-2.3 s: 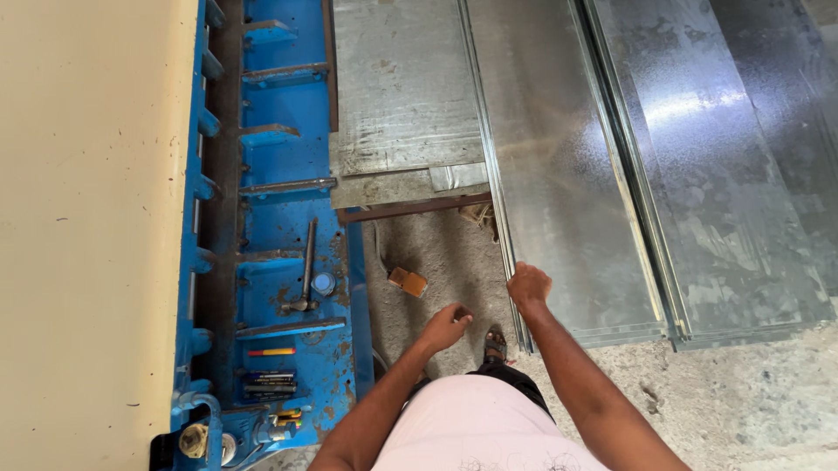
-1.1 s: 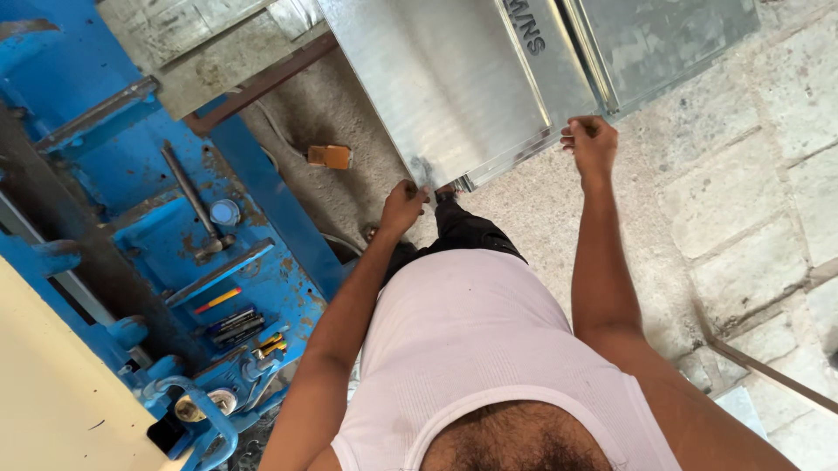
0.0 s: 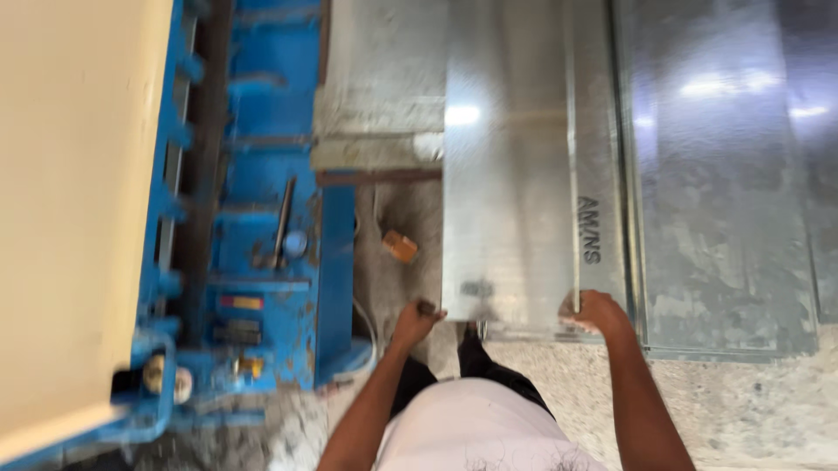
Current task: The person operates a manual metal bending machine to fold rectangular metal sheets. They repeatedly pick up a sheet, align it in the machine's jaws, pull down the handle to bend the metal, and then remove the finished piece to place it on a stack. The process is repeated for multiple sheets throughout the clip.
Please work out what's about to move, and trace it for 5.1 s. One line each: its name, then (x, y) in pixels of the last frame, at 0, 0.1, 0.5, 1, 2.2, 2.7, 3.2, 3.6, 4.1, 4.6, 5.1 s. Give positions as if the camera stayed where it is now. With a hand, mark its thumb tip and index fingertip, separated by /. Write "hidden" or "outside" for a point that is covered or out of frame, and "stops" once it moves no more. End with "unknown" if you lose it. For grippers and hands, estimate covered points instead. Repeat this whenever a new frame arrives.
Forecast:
long plain galvanized metal sheet: (511, 157) (498, 162) (467, 215) (452, 120) stops
red-handled tin snips: (333, 389) (333, 389) (333, 389) (333, 389) outside outside outside (373, 367) (436, 275) outside hidden
left hand: (445, 311)/(431, 305) (443, 308)/(428, 302) (405, 347)/(405, 351) outside outside outside (358, 423)/(350, 417) (420, 379)/(397, 339) (367, 268)/(370, 267) (338, 252)/(341, 252) (367, 255)/(370, 256)
right hand: (564, 319)/(568, 311) (563, 313)/(567, 301) (518, 259)/(535, 257) (309, 424)/(314, 410) (349, 465)/(337, 458) outside (336, 390)/(343, 383) (407, 335)/(410, 319) (481, 302)/(481, 309) outside (519, 262)/(518, 257)

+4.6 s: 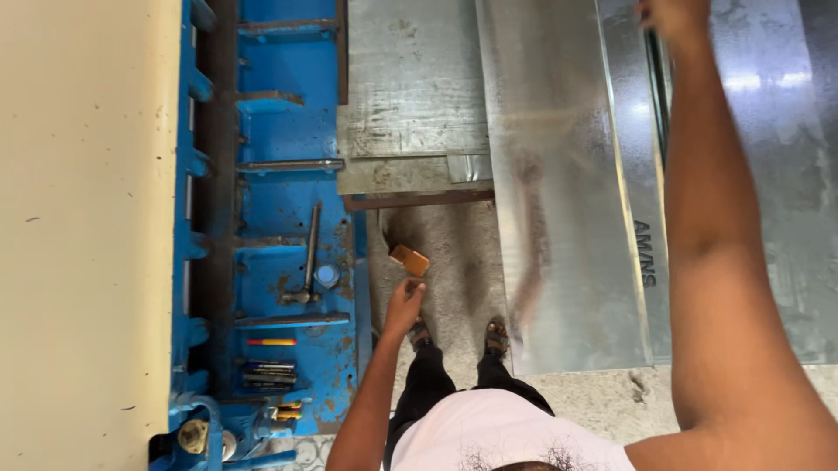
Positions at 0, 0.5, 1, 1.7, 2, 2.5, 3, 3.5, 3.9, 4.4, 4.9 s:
long plain galvanized metal sheet: (557, 177) (557, 177) (547, 184) (545, 194) (543, 205) (548, 181) (549, 166) (546, 165) (543, 168) (539, 180) (545, 188)
left hand: (422, 291)/(422, 288) (451, 294)/(451, 292) (475, 290)/(452, 276) (481, 303)/(477, 299) (480, 303)/(479, 310) (484, 301)/(477, 296) (483, 306)/(479, 301) (481, 303)/(477, 299) (479, 305)/(475, 299) (480, 307)/(480, 306) (494, 329)/(492, 327)
right hand: outside (602, 298)/(599, 291) (538, 291)/(539, 276) (534, 290)/(536, 278) (535, 291)/(538, 280) (536, 285)/(540, 272) (537, 291)/(539, 278) (534, 286)/(537, 275) (533, 287)/(536, 277) (520, 284)/(526, 279) (479, 312)/(494, 307)

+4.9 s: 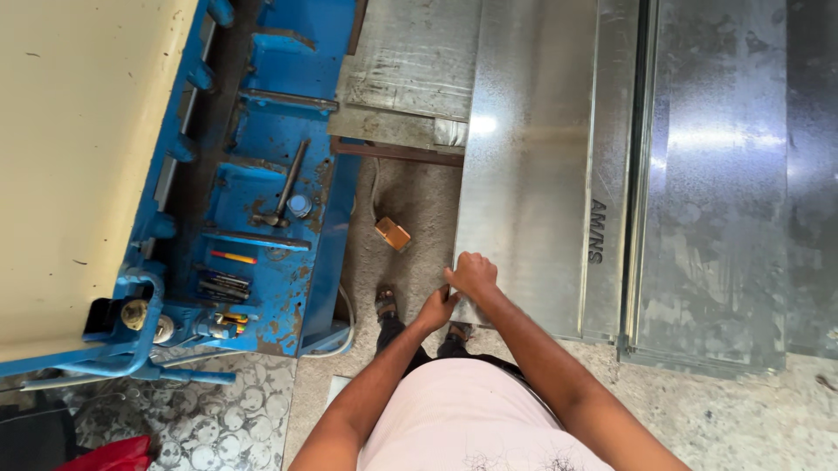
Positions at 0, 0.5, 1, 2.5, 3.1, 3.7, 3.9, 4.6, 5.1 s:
long plain galvanized metal sheet: (529, 157) (482, 176) (448, 199) (380, 209) (339, 194) (278, 222) (275, 231) (248, 288) (253, 222)
left hand: (459, 293)/(457, 293) (447, 256)/(440, 249) (498, 290)/(474, 264) (346, 250)/(328, 244) (276, 251)/(266, 263) (294, 308)/(293, 306) (291, 306)/(292, 311) (234, 305)/(236, 304) (248, 291)/(248, 291)
right hand: (447, 271)/(462, 270) (518, 242)/(520, 248) (538, 236)/(540, 231) (383, 249)/(401, 227) (387, 227)/(390, 235) (297, 233)/(311, 249) (292, 227)/(312, 240) (258, 256)/(262, 261) (265, 244)/(275, 246)

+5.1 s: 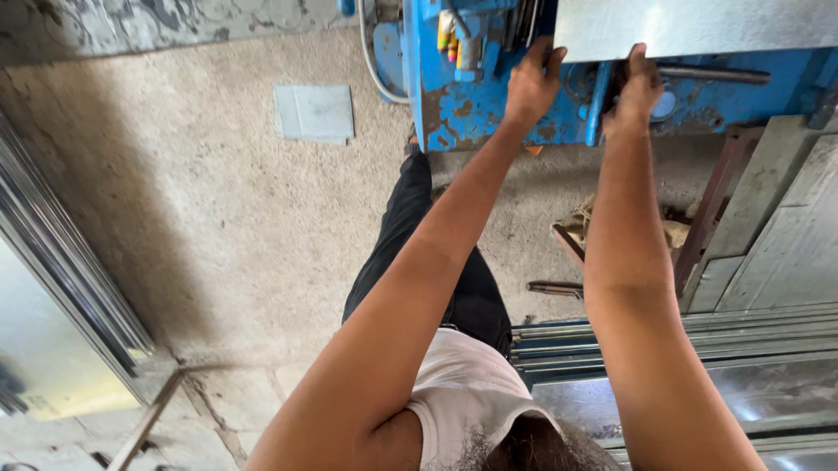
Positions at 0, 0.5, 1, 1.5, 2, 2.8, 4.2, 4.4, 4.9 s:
long plain galvanized metal sheet: (694, 24) (627, 4) (634, 11) outside outside outside outside outside outside
left hand: (561, 50)/(555, 43) (502, 58)/(495, 61) (498, 73)/(493, 74) (503, 99)/(496, 108) (503, 117)/(496, 116) (500, 115)/(492, 120) (511, 118)/(502, 129) (508, 120)/(503, 126) (508, 125)/(502, 133)
right hand: (640, 47)/(632, 58) (610, 41)/(608, 44) (589, 50)/(588, 65) (589, 79)/(587, 91) (587, 104)/(586, 113) (583, 103)/(583, 111) (588, 108)/(579, 115) (587, 108)/(578, 116) (582, 112)/(573, 121)

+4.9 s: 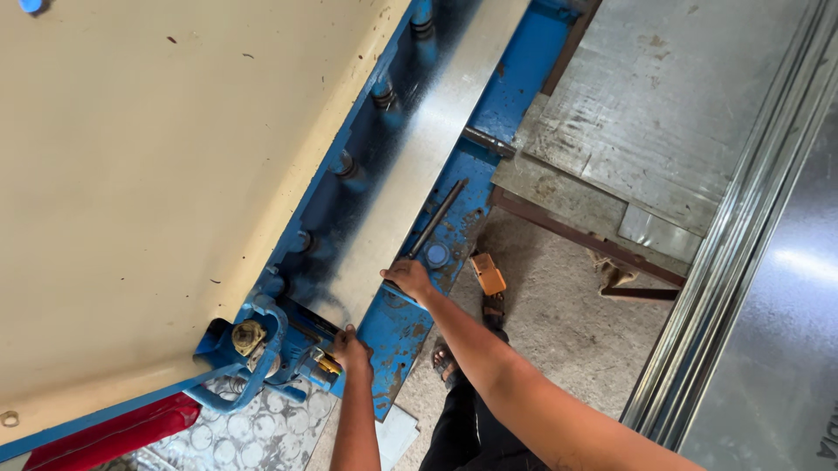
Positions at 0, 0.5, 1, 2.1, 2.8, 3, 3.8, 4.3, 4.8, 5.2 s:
long plain galvanized metal sheet: (412, 150) (491, 166) outside outside outside outside outside stops
long galvanized metal sheet stamped AM/NS INDIA: (786, 314) (786, 314) (786, 314) (786, 314) (786, 314) (786, 314) (786, 314) (630, 386) (603, 384) (602, 389)
left hand: (350, 323)/(352, 330) (356, 339)/(344, 342) (512, 335)/(495, 313) outside outside outside outside outside/(518, 459) outside/(537, 468) outside/(536, 456)
right hand: (382, 273)/(389, 279) (451, 296)/(461, 291) (634, 396)/(637, 380) outside outside outside outside outside outside outside

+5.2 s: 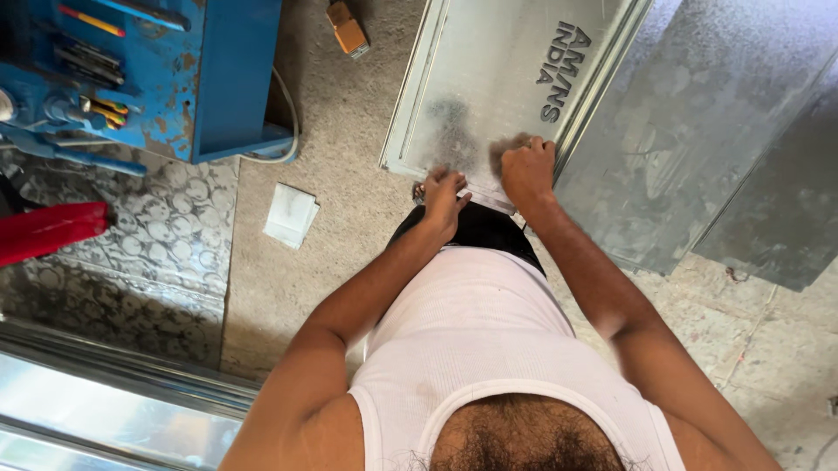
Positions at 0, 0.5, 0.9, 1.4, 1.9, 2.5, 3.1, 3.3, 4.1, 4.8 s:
long galvanized metal sheet stamped AM/NS INDIA: (504, 85) (495, 82) (494, 83) (473, 58) outside outside outside (225, 2) (226, 49) outside
left hand: (458, 175)/(447, 168) (459, 184)/(449, 182) (463, 178)/(446, 176) (415, 145)/(415, 148) (347, 118)/(343, 120) (251, 124)/(245, 124) (297, 148)/(291, 150) (277, 169)/(270, 172) (208, 121)/(202, 128) (157, 94)/(155, 102)
right hand: (512, 165)/(514, 167) (513, 164)/(515, 166) (505, 151)/(512, 153) (553, 104)/(565, 86) (516, 53)/(539, 27) (334, 70)/(336, 79) (295, 62)/(307, 90) (289, 77)/(302, 87) (248, 25)/(252, 7) outside

